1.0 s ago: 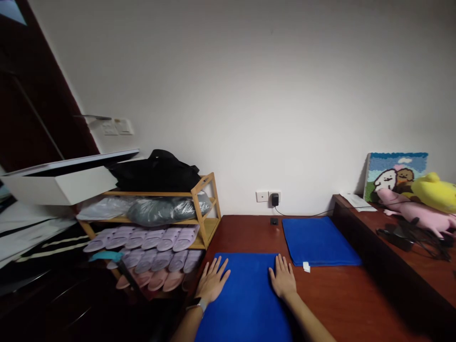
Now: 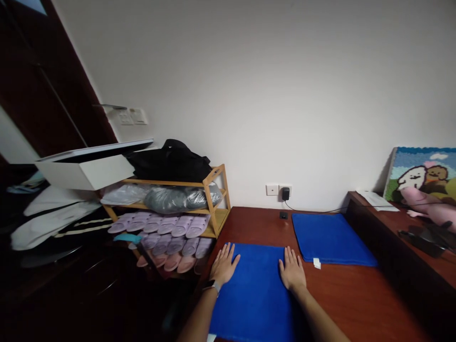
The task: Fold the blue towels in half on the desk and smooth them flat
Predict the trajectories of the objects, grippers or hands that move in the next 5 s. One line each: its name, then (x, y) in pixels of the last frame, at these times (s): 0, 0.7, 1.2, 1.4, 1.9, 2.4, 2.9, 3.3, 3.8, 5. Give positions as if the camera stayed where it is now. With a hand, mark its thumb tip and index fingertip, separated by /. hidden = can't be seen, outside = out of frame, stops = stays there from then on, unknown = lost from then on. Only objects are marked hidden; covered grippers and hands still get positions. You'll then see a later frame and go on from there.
left hand: (238, 256)/(233, 245) (258, 261)/(253, 248) (238, 264)/(230, 251) (236, 263)/(229, 251) (268, 278)/(263, 262) (229, 286)/(222, 268) (226, 284)/(221, 266) (224, 285)/(220, 267) (225, 285)/(221, 267) outside/(199, 335)
right hand: (280, 260)/(286, 249) (281, 259)/(287, 248) (281, 266)/(286, 253) (279, 276)/(286, 262) (280, 277)/(287, 262) (281, 288)/(287, 271) (293, 305)/(290, 289) (314, 255)/(316, 244) (308, 263)/(311, 250) outside

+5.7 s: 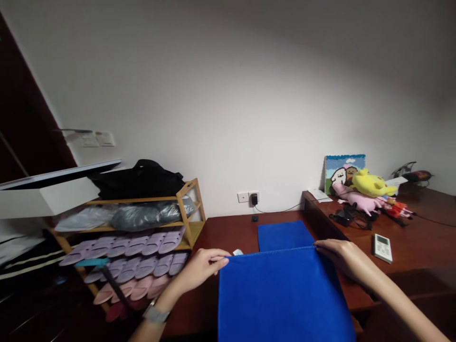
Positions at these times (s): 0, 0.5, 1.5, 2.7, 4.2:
square blue towel with white tag: (281, 299) (282, 204) (286, 246) (265, 273) (262, 267)
left hand: (229, 258)/(232, 258) (255, 202)/(256, 202) (264, 269)/(270, 267) (248, 284)/(254, 284) (279, 261)/(277, 250)
right hand: (319, 248)/(312, 247) (312, 195)/(308, 193) (320, 265)/(315, 261) (288, 276)/(292, 263) (285, 258)/(290, 250)

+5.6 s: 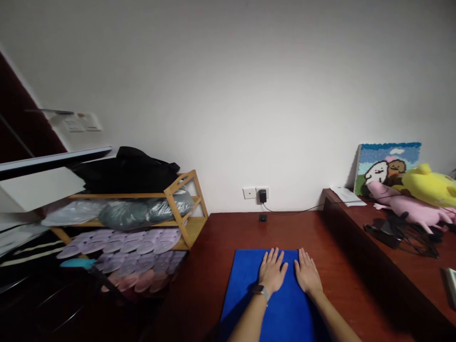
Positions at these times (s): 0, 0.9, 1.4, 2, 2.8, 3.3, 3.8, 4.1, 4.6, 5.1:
left hand: (285, 262)/(282, 250) (294, 265)/(294, 254) (252, 253)/(248, 244) (294, 263)/(294, 252) (277, 272)/(276, 255) (240, 283)/(232, 269) (241, 280)/(232, 268) (275, 295)/(271, 273) (245, 307)/(237, 284) (242, 305)/(234, 284)
right hand: (296, 260)/(301, 249) (297, 261)/(301, 250) (296, 259)/(301, 249) (297, 259)/(300, 248) (298, 260)/(302, 249) (297, 260)/(302, 249) (304, 308)/(309, 288) (304, 307)/(310, 286) (305, 308)/(310, 287) (309, 322)/(314, 298)

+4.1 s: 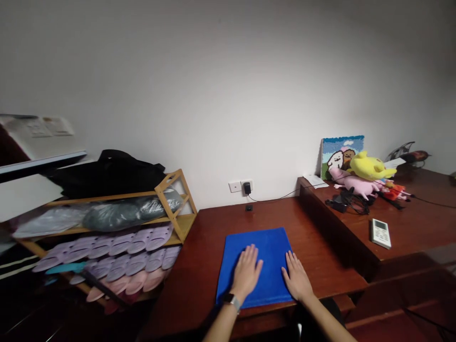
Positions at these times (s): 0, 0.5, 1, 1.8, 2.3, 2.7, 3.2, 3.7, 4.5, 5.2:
square blue towel with white tag: (256, 265) (256, 265) (256, 265) (256, 265) (256, 265) (256, 265) (256, 265) (250, 267) (289, 256) (290, 246)
left hand: (259, 262)/(256, 249) (236, 276)/(228, 262) (233, 276)/(225, 263) (240, 269)/(231, 257) (236, 271)/(229, 259) (276, 241)/(273, 232) (230, 244)/(226, 237) (193, 274)/(191, 266) (191, 293)/(194, 280) (191, 289)/(190, 278)
right hand: (282, 268)/(287, 254) (282, 268)/(287, 254) (285, 277)/(290, 262) (285, 276)/(288, 262) (277, 238)/(280, 230) (278, 239)/(280, 230) (278, 239)/(281, 230) (274, 249)/(274, 238) (306, 271)/(304, 257) (304, 270)/(300, 256)

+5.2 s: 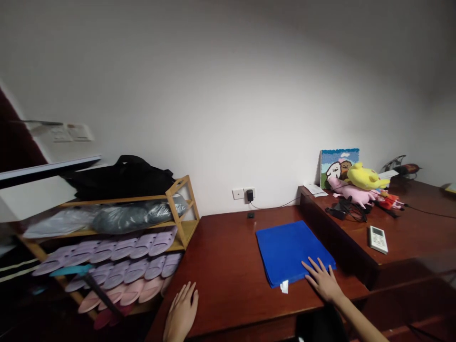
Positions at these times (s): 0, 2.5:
square blue towel with white tag: (293, 251) (307, 239)

